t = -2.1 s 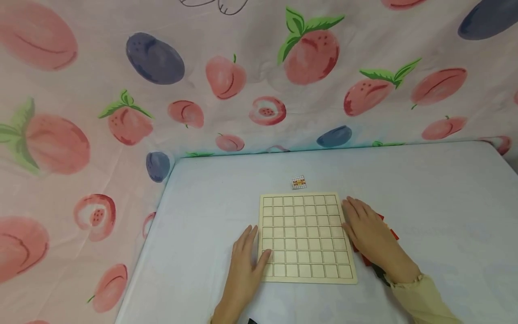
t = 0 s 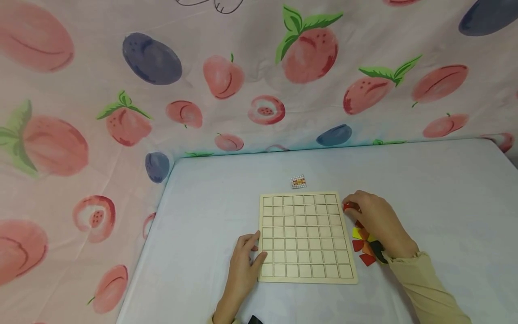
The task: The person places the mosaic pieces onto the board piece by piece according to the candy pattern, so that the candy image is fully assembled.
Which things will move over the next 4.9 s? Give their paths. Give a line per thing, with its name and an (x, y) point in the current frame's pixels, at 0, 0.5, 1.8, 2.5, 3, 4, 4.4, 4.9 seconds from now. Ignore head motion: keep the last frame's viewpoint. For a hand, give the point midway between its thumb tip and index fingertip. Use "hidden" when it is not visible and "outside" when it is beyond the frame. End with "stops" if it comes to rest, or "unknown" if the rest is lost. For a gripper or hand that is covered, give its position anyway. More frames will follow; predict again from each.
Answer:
red quarter-circle tile: (350, 206) (338, 215) (335, 220) stops
yellow square tile: (357, 233) (357, 233) (357, 233) (357, 233) (357, 233) (357, 233) (357, 231) (347, 228)
right hand: (345, 210) (337, 215) (331, 221) (333, 221) (346, 222) (354, 234) (353, 235) (347, 230)

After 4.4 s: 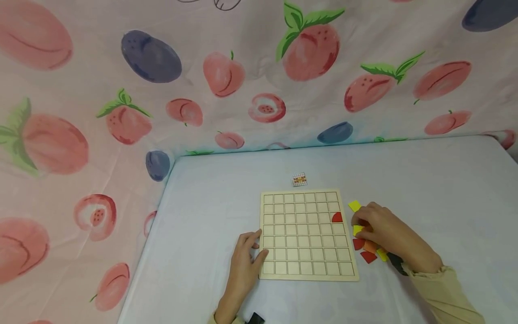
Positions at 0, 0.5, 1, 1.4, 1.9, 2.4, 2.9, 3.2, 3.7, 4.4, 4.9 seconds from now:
yellow square tile: (358, 229) (348, 226) (340, 228) stops
right hand: (354, 233) (348, 229) (337, 227) (336, 225) (337, 228) (335, 225) (347, 214) (352, 212) (363, 215) (362, 214) (356, 218)

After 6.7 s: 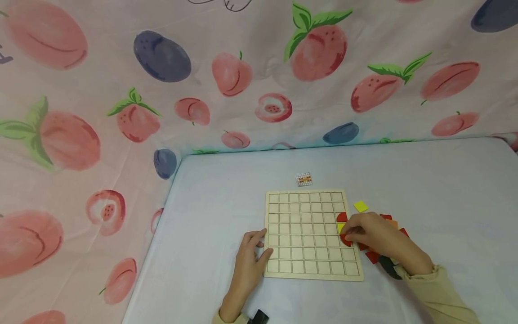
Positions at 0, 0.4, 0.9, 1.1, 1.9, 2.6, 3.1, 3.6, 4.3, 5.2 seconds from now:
orange square tile: (372, 232) (372, 232) (372, 232) (372, 232) (372, 232) (372, 232) (373, 231) (367, 227) (344, 225) (333, 228)
right hand: (344, 238) (342, 239) (343, 240) (343, 241) (351, 236) (368, 235) (370, 236) (365, 232) (341, 226) (327, 230)

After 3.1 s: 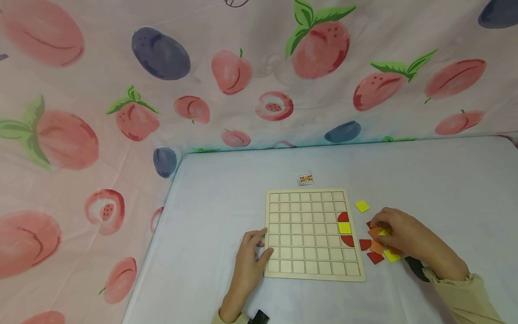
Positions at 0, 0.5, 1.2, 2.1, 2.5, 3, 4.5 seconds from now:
orange square tile: (375, 231) (369, 227) (345, 225) (334, 229) stops
right hand: (372, 236) (367, 233) (343, 227) (328, 230) (330, 229) (339, 222) (368, 230)

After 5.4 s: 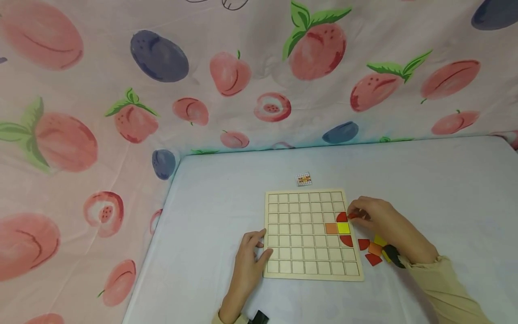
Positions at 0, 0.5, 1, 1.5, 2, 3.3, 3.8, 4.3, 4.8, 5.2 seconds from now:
red quarter-circle tile: (353, 217) (341, 217) (331, 216) stops
red quarter-circle tile: (363, 244) (363, 244) (363, 244) (363, 244) (363, 244) (363, 244) (363, 244) (363, 242) (361, 239) (354, 234)
right hand: (350, 221) (340, 221) (331, 217) (327, 218) (326, 218) (357, 225) (358, 243) (359, 248) (358, 244) (349, 239)

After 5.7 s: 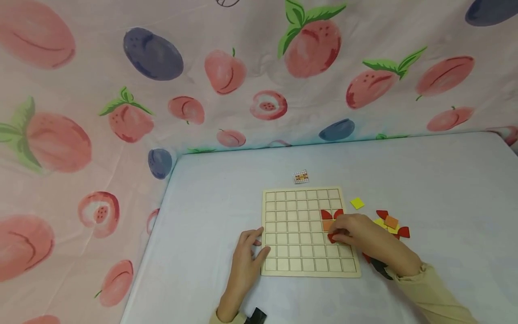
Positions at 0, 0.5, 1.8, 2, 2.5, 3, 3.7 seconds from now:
yellow square tile: (378, 238) (378, 238) (378, 238) (378, 238) (378, 238) (378, 235) (365, 228)
right hand: (332, 239) (329, 239) (349, 226) (358, 228) (371, 235) (375, 239) (361, 232)

